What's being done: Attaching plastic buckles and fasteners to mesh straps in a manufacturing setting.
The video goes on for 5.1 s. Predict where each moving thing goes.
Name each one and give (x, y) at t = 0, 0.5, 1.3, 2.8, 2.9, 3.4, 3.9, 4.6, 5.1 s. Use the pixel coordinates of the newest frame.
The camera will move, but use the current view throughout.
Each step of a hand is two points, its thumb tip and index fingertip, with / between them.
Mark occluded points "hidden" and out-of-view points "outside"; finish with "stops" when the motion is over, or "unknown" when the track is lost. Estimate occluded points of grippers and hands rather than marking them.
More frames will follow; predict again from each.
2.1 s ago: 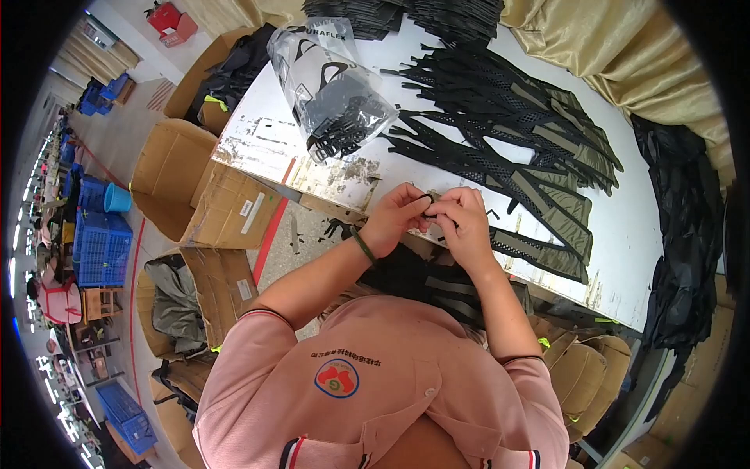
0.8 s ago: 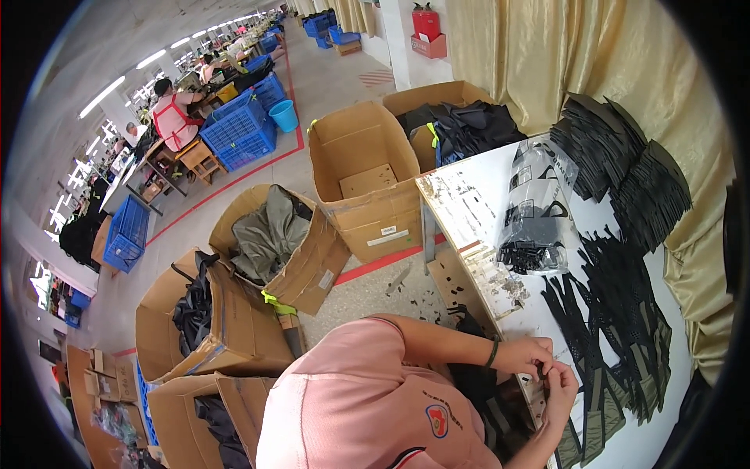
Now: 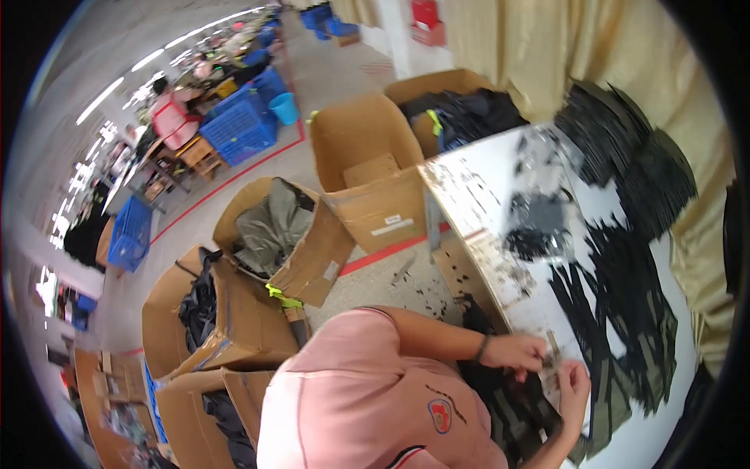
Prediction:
black and olive mesh strap: (541, 410) (516, 402) hidden hidden hidden hidden hidden hidden hidden
black and olive mesh strap: hidden (595, 357) (563, 383) (568, 394) (569, 394) (566, 409) stops
black plastic buckle: hidden hidden hidden (529, 239) (528, 242) (548, 337) (548, 333) (543, 341) (541, 348)
left hand: (539, 369)/(541, 366) (489, 323)/(487, 308) (549, 318)/(548, 316) (533, 249)/(530, 239) (535, 252)/(533, 244) (543, 345)/(543, 336) (549, 334)/(551, 329) (540, 330)/(543, 334) (544, 337)/(545, 342)
right hand: (564, 369)/(563, 372) (587, 369)/(598, 363) (561, 407)/(563, 399) (533, 340)/(535, 337) (536, 338)/(538, 335) (555, 343)/(554, 339) (554, 341)/(551, 340) (549, 351)/(546, 347) (544, 359)/(541, 356)

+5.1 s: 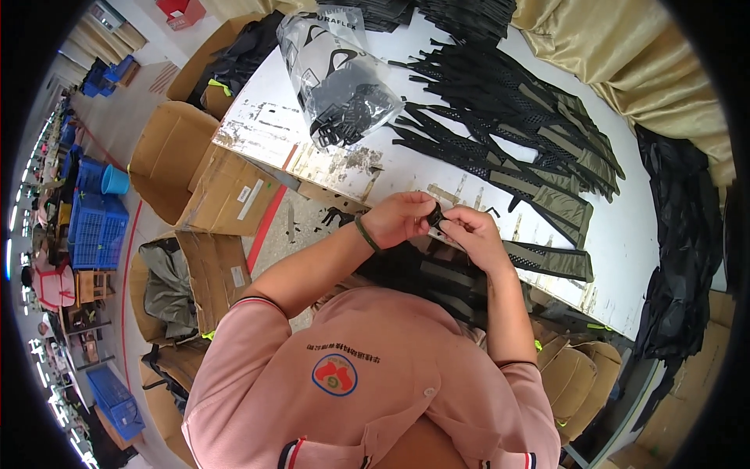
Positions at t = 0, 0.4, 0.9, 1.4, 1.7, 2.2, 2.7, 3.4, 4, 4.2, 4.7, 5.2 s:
black and olive mesh strap: (516, 254) (517, 255) (513, 256) (513, 250) (513, 243) (516, 249) (521, 244) (530, 257) (465, 288) (458, 280) (458, 280) hidden
black and olive mesh strap: hidden hidden hidden hidden hidden hidden hidden hidden hidden (495, 181) (494, 197) (503, 227)
black plastic buckle: (435, 216) (430, 226) (433, 219) (443, 211) (445, 209) (457, 209) (456, 208) (459, 230) hidden hidden hidden hidden
left hand: (430, 203)/(436, 207) (429, 212)/(431, 219) (432, 205)/(432, 211) (444, 205)/(443, 207) (440, 203)/(439, 201) (455, 227)/(449, 222) (453, 230)/(445, 223) (455, 244)/(453, 233) (365, 248)/(352, 237) (364, 229)/(352, 225) (428, 186)/(434, 155) (430, 195)/(429, 195)
right hand: (445, 226)/(440, 224) (440, 235)/(438, 234) (445, 225)/(444, 220) (450, 225)/(451, 219) (444, 216)/(456, 213) (455, 225)/(469, 218) (454, 224)/(466, 216) (473, 209)/(471, 215) (483, 237)/(482, 231) (501, 199)/(505, 185) (506, 219)/(500, 207) (519, 242)/(518, 237)

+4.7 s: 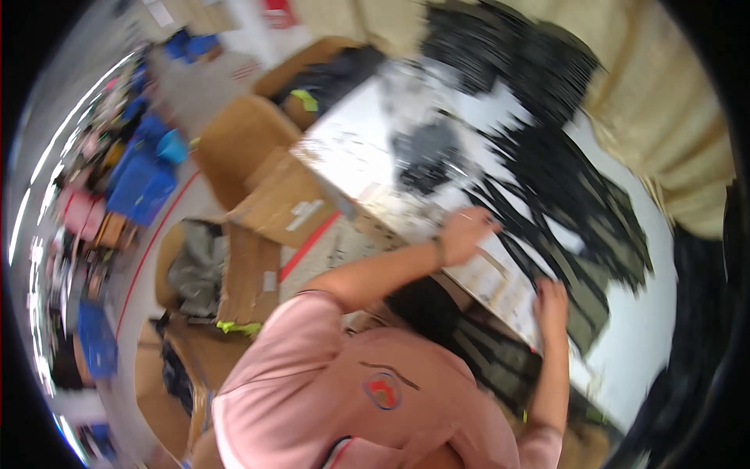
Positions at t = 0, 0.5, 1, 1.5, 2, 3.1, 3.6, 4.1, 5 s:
black and olive mesh strap: (539, 278) (542, 304) (550, 321) (543, 318) (545, 321) stops
black plastic buckle: hidden hidden hidden (442, 190) hidden (493, 272) (493, 273) (496, 276) (499, 286)
left hand: (485, 254)/(499, 228) (486, 263)/(484, 263) (481, 282)/(477, 276) (452, 200)/(449, 190) (448, 195)/(449, 189) (489, 263)/(491, 270) (489, 263)/(492, 272) (500, 266)/(494, 268) (494, 297)/(499, 286)
right hand: (544, 299)/(542, 287) (550, 323)/(550, 318) (496, 285)/(494, 282) (486, 281)/(485, 277) (489, 277)/(489, 275) (502, 283)/(497, 280) (499, 285)/(498, 280) (506, 280)/(509, 277) (511, 282)/(506, 280)

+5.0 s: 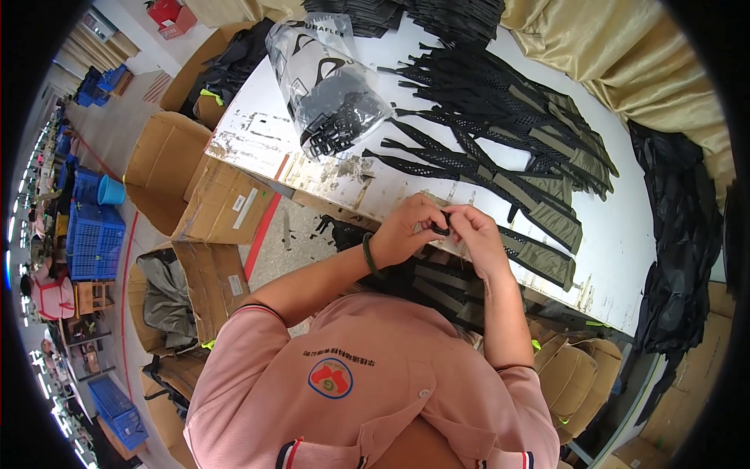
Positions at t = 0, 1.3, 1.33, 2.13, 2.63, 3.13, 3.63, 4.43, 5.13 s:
black and olive mesh strap: (513, 245) (456, 281) (456, 281) (460, 280) hidden hidden hidden hidden hidden
black and olive mesh strap: (480, 182) (484, 182) (486, 182) (489, 241) (496, 240) (494, 239) (501, 251) (500, 259) (500, 260)
black plastic buckle: hidden hidden hidden hidden hidden (343, 139) (408, 186) (420, 202) (423, 203)
left hand: (439, 237)/(441, 224) (364, 259)/(363, 253) (358, 254)/(355, 244) (403, 204)/(399, 201) (393, 195)/(390, 195) (351, 146)/(344, 136) (397, 189)/(401, 178) (411, 213)/(408, 204) (412, 205)/(413, 205)
right hand: (453, 216)/(447, 215) (509, 189)/(514, 174) (509, 191)/(515, 175) (507, 243)/(512, 239) (409, 215)/(406, 202) (409, 211)/(405, 204) (417, 203)/(413, 202) (432, 208)/(427, 208) (429, 221)/(425, 214)

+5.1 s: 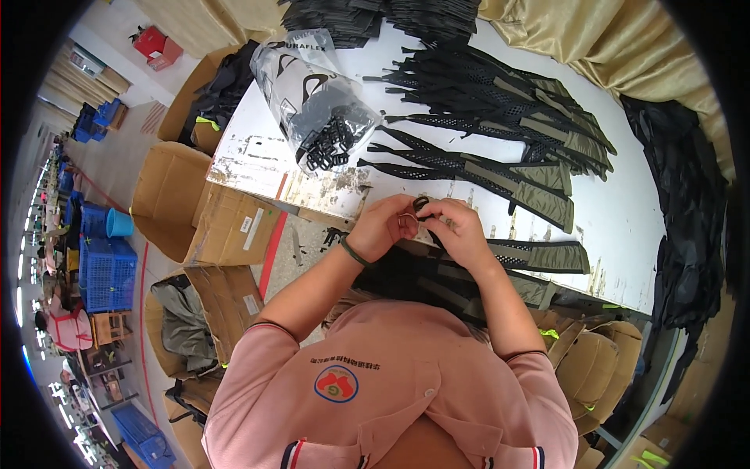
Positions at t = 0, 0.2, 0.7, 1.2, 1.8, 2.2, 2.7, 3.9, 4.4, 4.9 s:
black and olive mesh strap: (504, 254) (502, 248) (500, 241) (499, 240) (487, 281) (462, 283) hidden hidden hidden hidden
black and olive mesh strap: (478, 178) (478, 178) (478, 178) (478, 178) (478, 178) (473, 174) (490, 227) (506, 242) (514, 247) (516, 250)
black plastic buckle: (421, 206) (421, 210) (428, 215) (432, 211) (396, 247) hidden hidden hidden hidden hidden
black plastic buckle: hidden hidden hidden hidden hidden hidden hidden (394, 210) (413, 212) (421, 223)
left hand: (411, 210)/(412, 209) (415, 204)/(416, 206) (424, 210)/(420, 211) (428, 229)/(425, 214) (398, 257)/(399, 249) (391, 230)/(395, 225) (396, 194)/(395, 193) (396, 200)/(398, 196) (409, 217)/(418, 209) (413, 219)/(418, 212)
right hand: (429, 224)/(424, 217) (429, 225)/(426, 218) (428, 230)/(439, 218) (434, 217)/(442, 214) (463, 200)/(469, 187) (498, 192)/(496, 179) (519, 246)/(518, 231) (424, 205)/(419, 206) (434, 216)/(429, 218) (432, 225)/(428, 228)

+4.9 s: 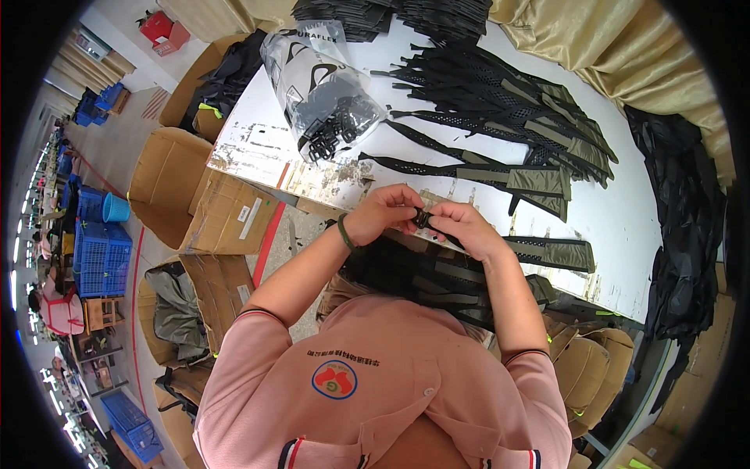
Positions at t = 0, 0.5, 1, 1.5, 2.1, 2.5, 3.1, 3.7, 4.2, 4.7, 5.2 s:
black and olive mesh strap: (516, 250) (510, 243) (508, 258) (496, 249) (504, 256) (505, 252) (505, 255) (508, 259) stops
black plastic buckle: (422, 218) (419, 217) (416, 225) (413, 220) (433, 205) (452, 207) (456, 208) (455, 213) (458, 218) stops
left hand: (414, 214)/(419, 208) (414, 209)/(418, 205) (415, 216)/(418, 212) (419, 208)/(421, 206) (439, 198)/(436, 201) (451, 214)/(443, 213) (450, 222)/(446, 218) (450, 225)/(445, 221) (453, 241)/(444, 235) stops
right hand: (433, 221)/(428, 224) (428, 225)/(427, 220) (426, 235)/(425, 232) (424, 225)/(418, 215) (444, 220)/(444, 215) (450, 220)/(462, 211) (455, 218)/(467, 220) (457, 216)/(470, 222) (460, 233)/(471, 234) (457, 240)/(473, 238) (454, 237)/(470, 236)

